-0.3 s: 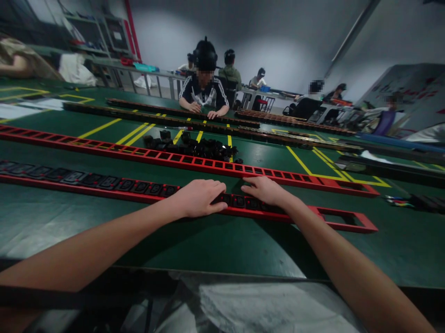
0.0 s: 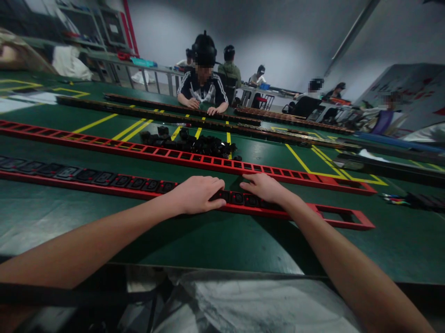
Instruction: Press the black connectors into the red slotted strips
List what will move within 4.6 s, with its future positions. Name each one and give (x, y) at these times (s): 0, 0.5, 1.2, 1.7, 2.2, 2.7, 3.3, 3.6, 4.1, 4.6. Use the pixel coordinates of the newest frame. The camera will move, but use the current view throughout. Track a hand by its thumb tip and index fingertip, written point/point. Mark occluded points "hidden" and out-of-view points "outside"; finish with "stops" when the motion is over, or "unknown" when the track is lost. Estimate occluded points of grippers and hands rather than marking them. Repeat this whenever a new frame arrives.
red slotted strip filled with black connectors: (207, 199) (207, 199) (207, 199) (208, 199) (207, 199) (205, 199) (191, 197) stops
left hand: (223, 202)/(219, 194) (224, 202)/(219, 194) (224, 202)/(219, 194) (224, 202)/(219, 194) (224, 202)/(218, 194) (225, 203)/(220, 194) (210, 189)/(204, 191) (210, 188)/(201, 191) stops
right hand: (239, 185)/(243, 187) (240, 183)/(242, 182) (239, 197)/(246, 200) (234, 195)/(243, 200) (231, 194)/(241, 198) (230, 194)/(238, 199) (212, 191)/(222, 195) stops

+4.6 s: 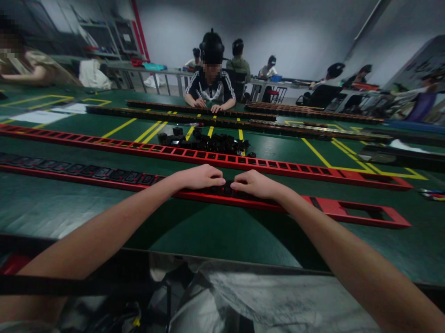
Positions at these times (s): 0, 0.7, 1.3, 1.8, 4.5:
red slotted strip filled with black connectors: (211, 192) (209, 191) (224, 193) (223, 194) (194, 189)
left hand: (226, 182)/(216, 186) (224, 180)/(214, 183) (226, 186)/(215, 189) (226, 186)/(215, 189) (68, 260)/(46, 254)
right hand: (230, 186)/(241, 192) (226, 206)/(229, 189) (245, 188)/(256, 194) (237, 191)/(244, 194) (225, 186)/(235, 190)

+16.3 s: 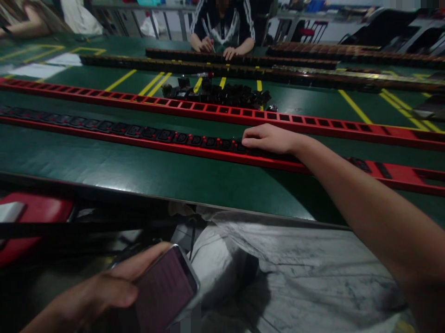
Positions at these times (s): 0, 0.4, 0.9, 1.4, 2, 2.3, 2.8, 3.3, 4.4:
smartphone: hidden (234, 263) (221, 229) (219, 227) (220, 227) (221, 227) (218, 232) (221, 236) (220, 240)

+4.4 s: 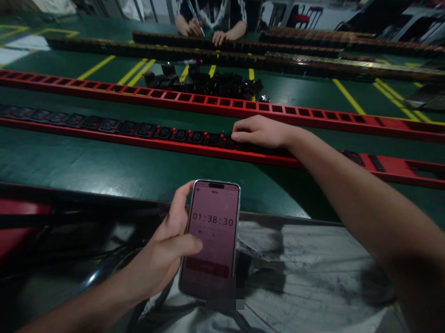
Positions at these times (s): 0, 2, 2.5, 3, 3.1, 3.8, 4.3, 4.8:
smartphone: (211, 240) hidden hidden outside hidden hidden hidden hidden
red slotted strip filled with black connectors: (198, 142) (198, 142) (198, 142) (198, 142) (198, 142) (236, 149) (243, 151) (244, 150)
right hand: (230, 137)/(236, 143) (230, 135)/(239, 141) (231, 135)/(237, 141) (231, 135)/(239, 142) (232, 135)/(239, 142) (257, 145)/(258, 146) (252, 139)/(259, 144) (252, 140)/(260, 143)

